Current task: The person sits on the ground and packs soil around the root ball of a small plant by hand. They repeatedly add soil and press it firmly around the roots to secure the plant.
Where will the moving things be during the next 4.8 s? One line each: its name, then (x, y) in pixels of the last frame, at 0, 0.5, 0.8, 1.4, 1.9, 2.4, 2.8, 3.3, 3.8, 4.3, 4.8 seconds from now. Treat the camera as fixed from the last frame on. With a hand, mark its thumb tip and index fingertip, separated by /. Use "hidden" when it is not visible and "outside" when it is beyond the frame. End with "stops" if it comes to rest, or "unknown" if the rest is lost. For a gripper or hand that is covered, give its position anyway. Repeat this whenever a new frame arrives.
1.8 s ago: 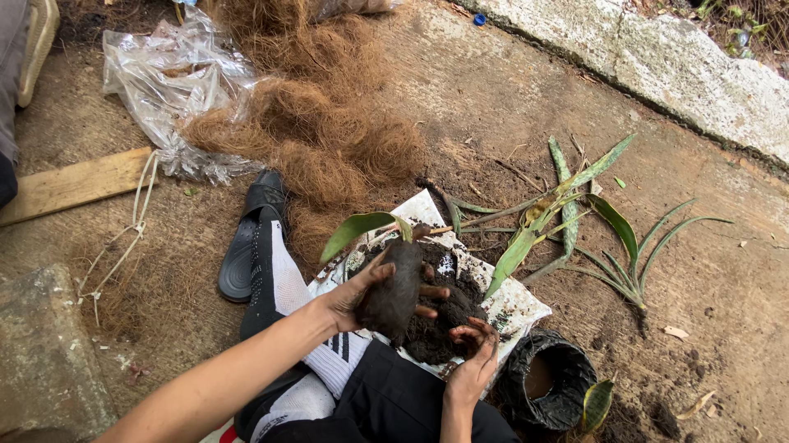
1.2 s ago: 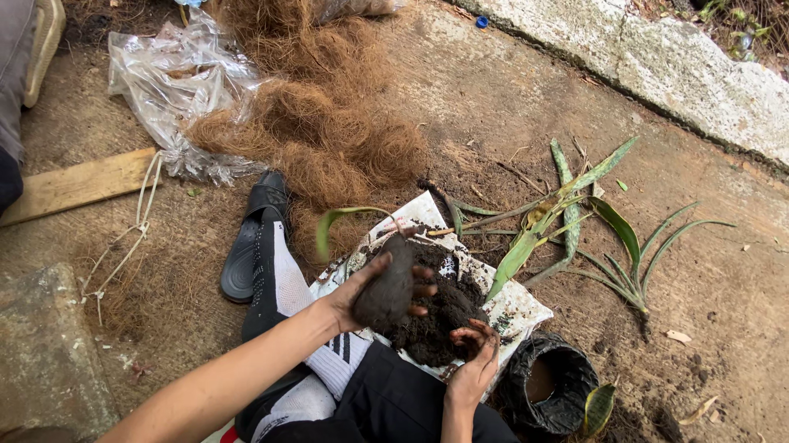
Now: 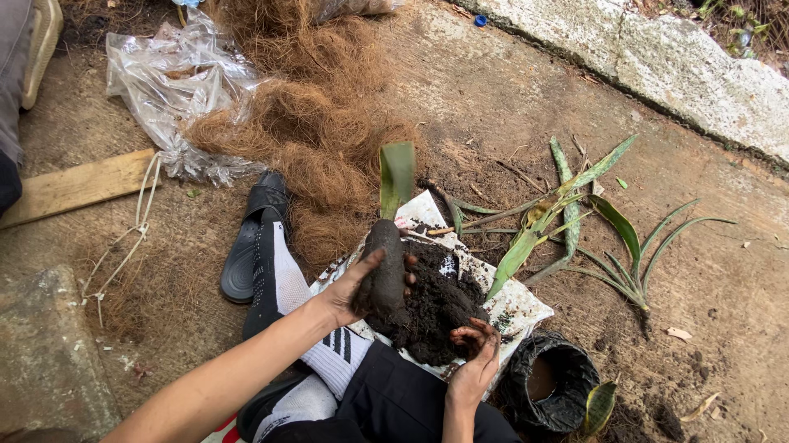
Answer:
single-leaf plant with dark soil root ball: (383, 268) (394, 281) (398, 276) (394, 266) (383, 262) (387, 273) (399, 255) (395, 254) (402, 249) (398, 248) (409, 260)
left hand: (384, 248)/(413, 243) (399, 262)/(423, 258) (381, 258)/(425, 250) (384, 258)/(419, 259) (379, 264)/(410, 236) (381, 262)/(411, 240) (378, 242)/(411, 242) (380, 247)/(409, 236) (391, 256)/(399, 222) (398, 269)/(395, 215) (411, 291)/(409, 216)

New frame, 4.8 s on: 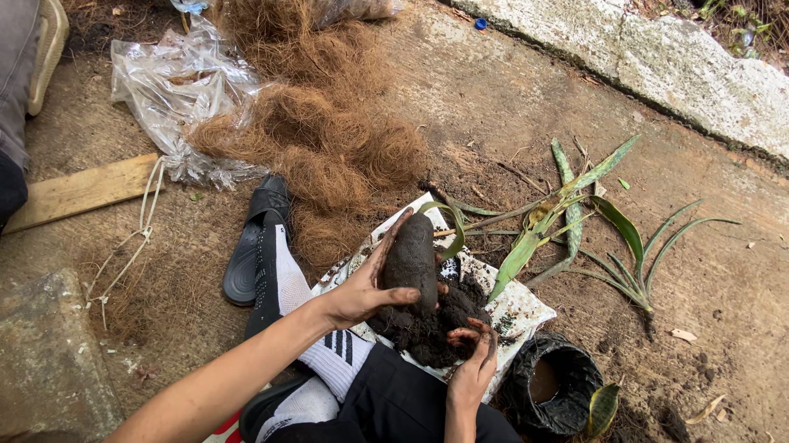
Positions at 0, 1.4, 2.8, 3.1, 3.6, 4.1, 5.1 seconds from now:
single-leaf plant with dark soil root ball: (411, 262) (418, 269) (411, 265) (392, 275) (390, 272) (389, 261) (380, 287)
left hand: (412, 293)/(410, 218) (418, 335)/(413, 211) (394, 281)/(425, 247) (393, 269)/(425, 249) (391, 265)/(421, 245) (405, 277)/(417, 237) (390, 271)/(408, 243)

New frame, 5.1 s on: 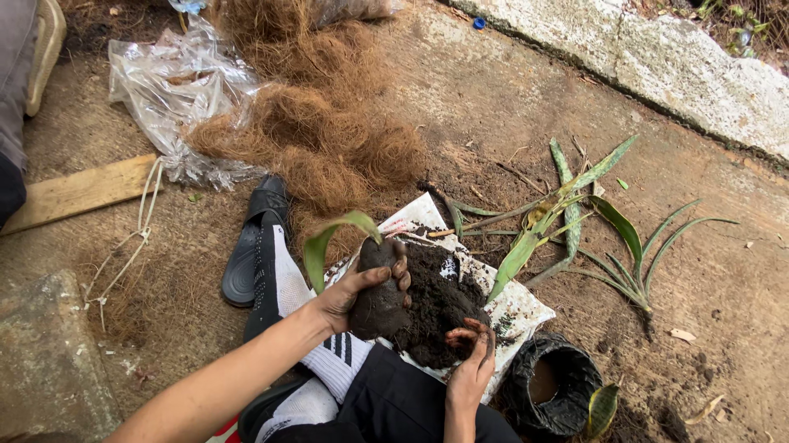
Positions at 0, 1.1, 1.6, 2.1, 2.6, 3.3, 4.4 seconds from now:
single-leaf plant with dark soil root ball: (378, 288) (378, 269) (395, 271) (390, 268) (390, 276) (400, 270) (389, 261)
left hand: (389, 271)/(406, 244) (379, 238)/(397, 234) (393, 255)/(413, 250) (396, 267)/(409, 251) (381, 241)/(419, 263) (390, 274)/(418, 247) (398, 276)/(408, 237)

